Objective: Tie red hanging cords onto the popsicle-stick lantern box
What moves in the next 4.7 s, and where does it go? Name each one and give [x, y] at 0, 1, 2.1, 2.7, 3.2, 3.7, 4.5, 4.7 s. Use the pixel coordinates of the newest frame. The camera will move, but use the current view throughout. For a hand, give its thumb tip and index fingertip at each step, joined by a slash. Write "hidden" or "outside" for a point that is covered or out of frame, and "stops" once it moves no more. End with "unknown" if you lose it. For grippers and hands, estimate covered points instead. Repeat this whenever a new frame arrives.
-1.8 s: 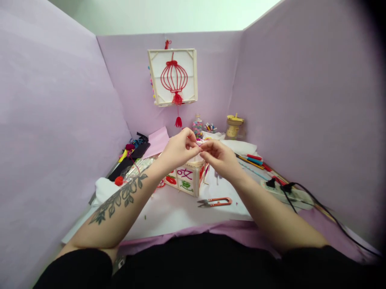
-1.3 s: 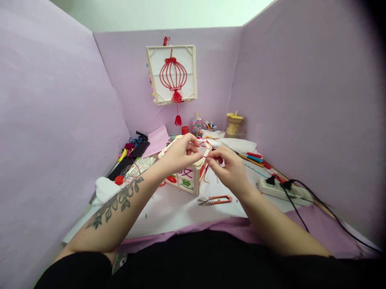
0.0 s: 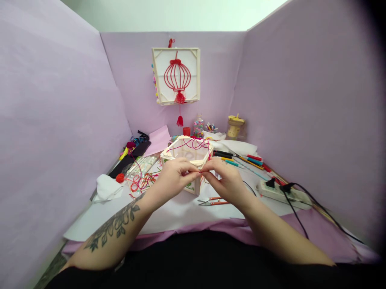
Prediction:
left hand: [199, 174]/[201, 175] [190, 168]/[189, 167] [188, 170]/[189, 171] [192, 165]/[192, 163] [193, 166]/[194, 162] [195, 166]/[196, 164] stops

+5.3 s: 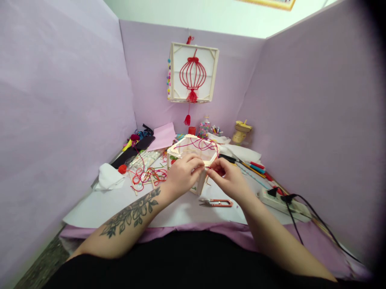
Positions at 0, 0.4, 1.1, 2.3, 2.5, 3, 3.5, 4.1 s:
popsicle-stick lantern box: [194, 163] [194, 163] [194, 163] [194, 163] [194, 164] [193, 161] [205, 150] [204, 157]
left hand: [202, 167]/[204, 167] [202, 167]/[204, 167] [202, 167]/[204, 167] [200, 166]/[204, 163] [195, 166]/[199, 155] [186, 141]/[178, 144] [203, 128]/[201, 129] [200, 149]/[197, 154]
right hand: [208, 170]/[211, 172] [210, 169]/[211, 172] [208, 169]/[211, 168] [205, 168]/[204, 161] [203, 169]/[204, 163] [203, 170]/[203, 164] [200, 180]/[203, 172] [206, 189]/[201, 180]

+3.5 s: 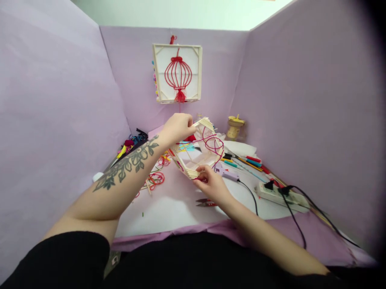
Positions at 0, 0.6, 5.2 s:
popsicle-stick lantern box: [197, 150] [196, 157] [191, 157]
red hanging cord: [213, 146] [213, 146] [211, 169]
left hand: [192, 128]/[190, 129] [190, 149]/[187, 155] [192, 163]/[190, 164]
right hand: [194, 181]/[196, 173] [202, 189]/[196, 180] [189, 173]/[185, 174]

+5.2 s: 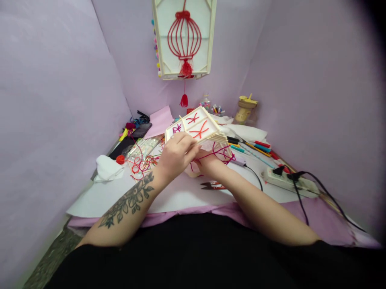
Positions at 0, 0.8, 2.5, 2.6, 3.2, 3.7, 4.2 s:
red hanging cord: [217, 153] [212, 144] [210, 153] [209, 153] [207, 154] [208, 154] [212, 155]
left hand: [199, 146]/[196, 147] [178, 147]/[176, 147] [205, 166]/[206, 166] [205, 166]/[206, 171] [208, 175]/[209, 178] [213, 169]/[213, 176] [212, 178]/[211, 183]
right hand: [193, 157]/[189, 158] [215, 161]/[211, 149] [224, 171]/[222, 172] [224, 171]/[223, 173] [212, 172]/[209, 175] [210, 181]/[206, 182] [217, 167]/[220, 169]

